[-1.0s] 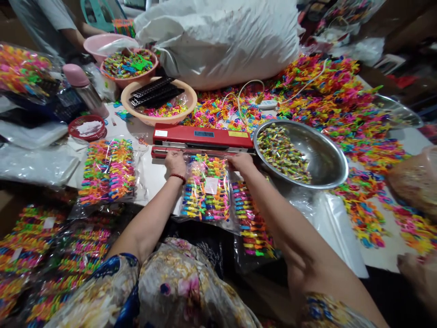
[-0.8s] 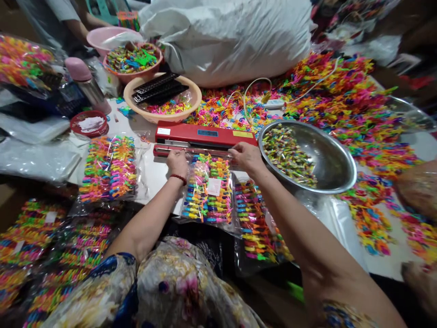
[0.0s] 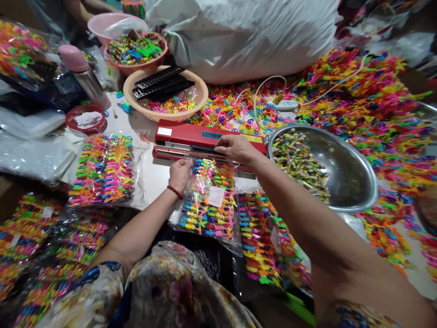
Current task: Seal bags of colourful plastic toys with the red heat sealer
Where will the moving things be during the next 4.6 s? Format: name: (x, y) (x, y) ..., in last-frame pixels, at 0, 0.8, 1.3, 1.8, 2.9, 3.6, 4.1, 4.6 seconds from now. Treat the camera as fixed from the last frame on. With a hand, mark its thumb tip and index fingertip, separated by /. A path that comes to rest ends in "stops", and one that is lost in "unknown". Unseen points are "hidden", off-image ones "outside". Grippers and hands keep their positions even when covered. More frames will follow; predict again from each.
clear bag of colourful toys: (210, 199) (207, 198) (208, 198) (207, 197) (207, 198) (203, 201) (190, 222) (188, 227)
crumpled clear plastic scrap: hidden hidden (167, 177) (157, 177) (248, 267) (160, 281) (164, 280) outside
left hand: (193, 159)/(191, 166) (190, 161)/(189, 165) (187, 147)/(190, 148) (193, 143)/(192, 142) (192, 168)/(184, 180) (181, 174)/(175, 175) (169, 186)/(166, 184) (173, 186)/(167, 185)
right hand: (216, 149)/(216, 150) (213, 157)/(211, 158) (212, 158)/(211, 158) (213, 157)/(211, 157) (249, 243)/(244, 237) (173, 291)/(168, 247) (172, 291)/(166, 274) outside

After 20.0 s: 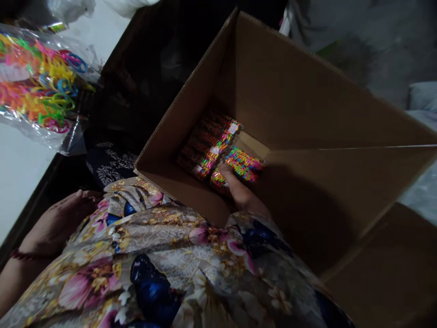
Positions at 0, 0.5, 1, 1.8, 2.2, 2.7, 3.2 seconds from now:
clear bag of colourful toys: (226, 181) (223, 183) (106, 156) outside outside outside outside
left hand: (93, 188)/(102, 197) (98, 193)/(110, 186) (120, 180)/(109, 118) outside outside outside outside

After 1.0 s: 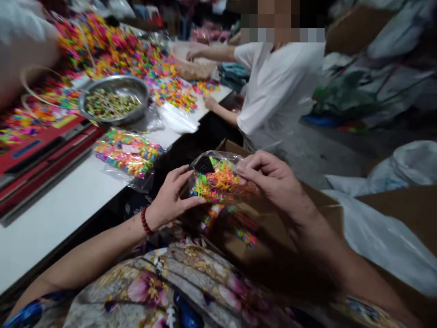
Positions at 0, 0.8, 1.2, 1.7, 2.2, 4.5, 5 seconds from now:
clear bag of colourful toys: (217, 182) outside (9, 237) (31, 221) (42, 217) (59, 190) (72, 188)
left hand: (203, 197)/(196, 173) outside outside outside (2, 198)/(14, 205) (32, 192)/(46, 198) (42, 190)/(43, 197)
right hand: (237, 166)/(247, 175) outside outside/(15, 189) (15, 169)/(42, 164) (17, 165)/(47, 160) unknown

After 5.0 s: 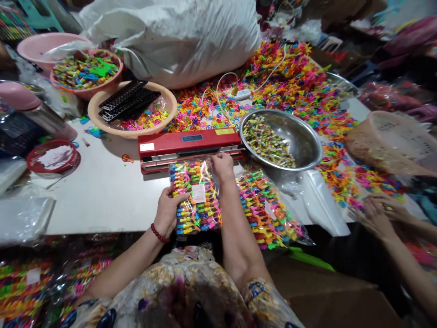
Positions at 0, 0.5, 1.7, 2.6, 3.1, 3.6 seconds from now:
clear bag of colourful toys: (196, 196) (196, 196) (196, 196) (197, 196) (195, 197) (197, 205)
left hand: (191, 193)/(178, 188) (190, 192)/(176, 187) (189, 190)/(178, 187) (188, 190)/(178, 186) (190, 192)/(178, 188) (187, 206)/(176, 196)
right hand: (211, 157)/(211, 159) (209, 160)/(210, 164) (199, 156)/(204, 155) (201, 157)/(202, 159) (199, 153)/(201, 155) (210, 192)/(211, 184)

